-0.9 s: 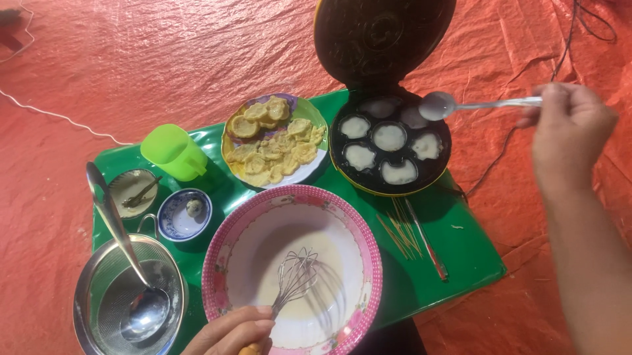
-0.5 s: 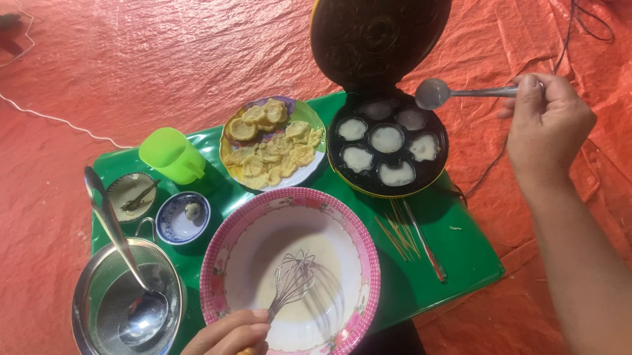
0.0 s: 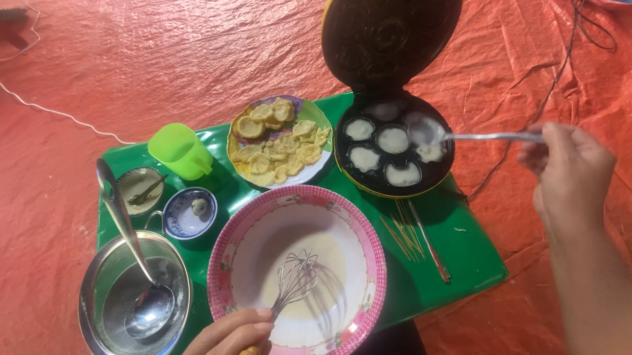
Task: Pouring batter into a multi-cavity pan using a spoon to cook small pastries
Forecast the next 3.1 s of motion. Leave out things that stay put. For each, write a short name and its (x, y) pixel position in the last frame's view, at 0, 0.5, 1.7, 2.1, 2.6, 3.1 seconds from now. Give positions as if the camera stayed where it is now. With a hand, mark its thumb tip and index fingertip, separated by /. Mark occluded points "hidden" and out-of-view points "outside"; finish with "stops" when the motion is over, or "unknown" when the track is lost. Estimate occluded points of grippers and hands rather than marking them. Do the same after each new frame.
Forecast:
small metal spoon: (474, 136) (456, 171) (452, 123) (377, 219) (352, 262) (347, 257)
wire whisk with orange handle: (278, 306) (285, 311) (272, 305) (265, 313) (260, 320) (256, 310)
left hand: (272, 338)/(269, 321) (278, 350)/(279, 332) (260, 346)/(264, 334) (257, 351)/(257, 335) outside/(271, 344) (253, 336)/(256, 320)
right hand: (545, 130)/(532, 128) (520, 195)/(509, 188) (519, 133)/(500, 132) (438, 199)/(425, 197) (395, 245)/(385, 247) (386, 231)/(389, 227)

